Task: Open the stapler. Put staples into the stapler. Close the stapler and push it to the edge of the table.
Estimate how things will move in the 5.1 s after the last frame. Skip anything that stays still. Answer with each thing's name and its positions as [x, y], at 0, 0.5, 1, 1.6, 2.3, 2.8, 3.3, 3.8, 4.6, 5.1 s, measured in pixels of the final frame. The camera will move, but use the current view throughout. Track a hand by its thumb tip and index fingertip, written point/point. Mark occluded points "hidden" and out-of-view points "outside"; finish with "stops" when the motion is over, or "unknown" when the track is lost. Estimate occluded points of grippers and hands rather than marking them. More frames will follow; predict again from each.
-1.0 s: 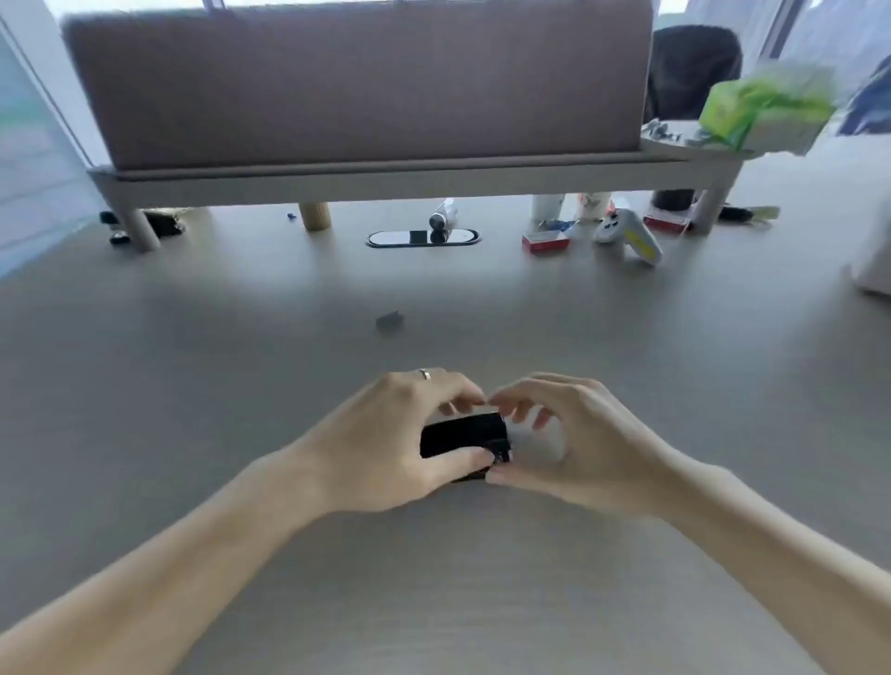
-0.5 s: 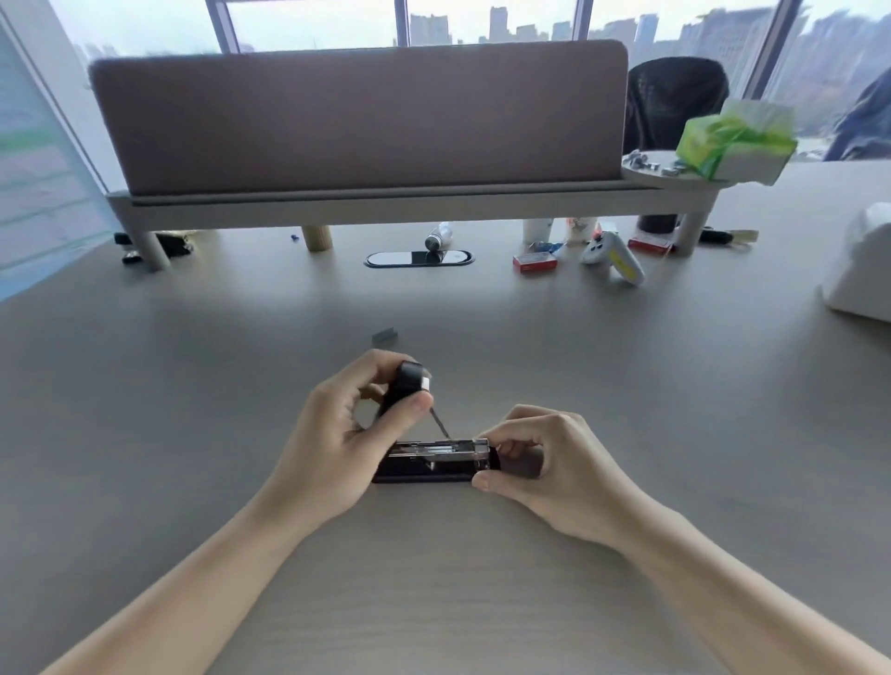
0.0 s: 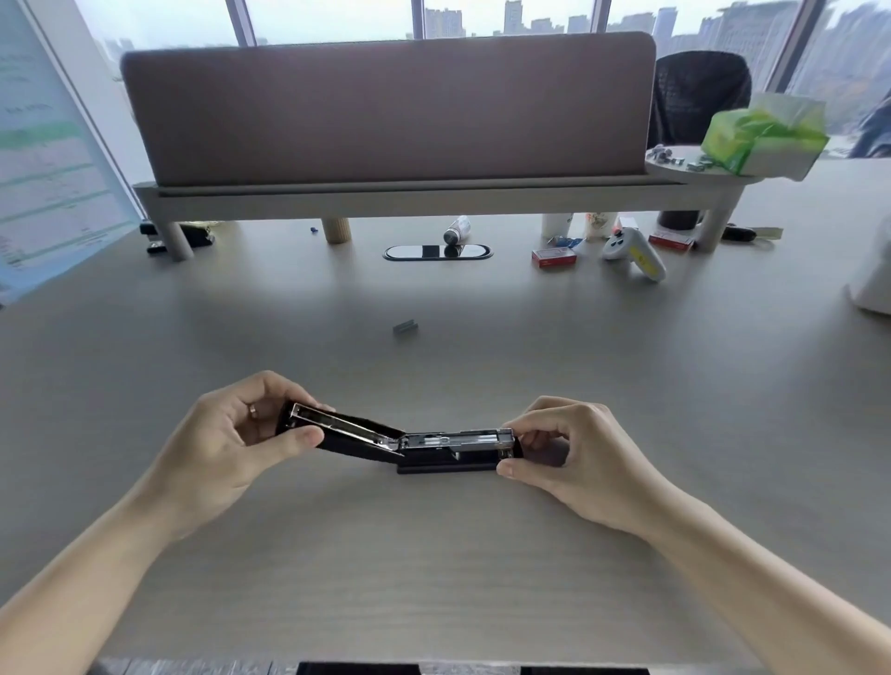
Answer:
small silver strip of staples: [405, 328] [405, 328] [405, 328] [409, 320] [461, 377] [471, 382] [478, 426] [481, 432] stops
left hand: [313, 440]/[314, 419] [372, 459]/[379, 433] [389, 374]/[385, 361] [396, 320]/[403, 309] [459, 385]/[456, 365] [458, 391]/[450, 383] [461, 434]/[463, 429] [462, 440]/[468, 429] [451, 450]/[453, 445] [397, 466]/[404, 431]
right hand: [502, 467]/[497, 447] [501, 467]/[498, 447] [530, 406]/[520, 394] [511, 378]/[508, 358] [469, 365]/[467, 379] [482, 387]/[492, 385] [508, 446]/[511, 435] [511, 444]/[509, 444] [510, 444]/[513, 444] [502, 457]/[500, 418]

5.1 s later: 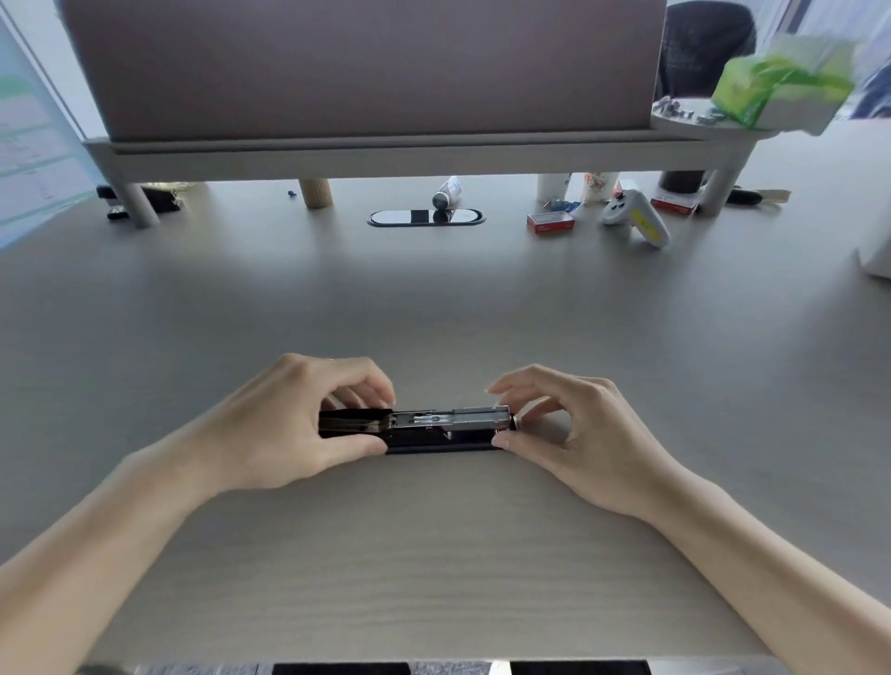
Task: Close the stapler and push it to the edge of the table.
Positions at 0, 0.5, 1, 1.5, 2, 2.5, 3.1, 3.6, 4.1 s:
black stapler: [420, 429] [414, 418] [454, 409] [476, 418] [491, 420] [492, 420] [451, 420] [374, 306] [386, 234]
left hand: [383, 449]/[390, 411] [371, 393]/[381, 336] [469, 417]/[483, 390] [503, 354]/[446, 412] [504, 348]/[462, 415] [510, 348]/[461, 414] [433, 435]/[422, 407] [364, 329]/[343, 309] [383, 248]/[368, 232]
right hand: [498, 437]/[496, 395] [490, 441]/[491, 391] [493, 438]/[493, 384] [491, 444]/[489, 372] [490, 446]/[493, 363] [492, 445]/[494, 361] [491, 478]/[498, 376] [454, 409]/[461, 334] [436, 376]/[439, 313]

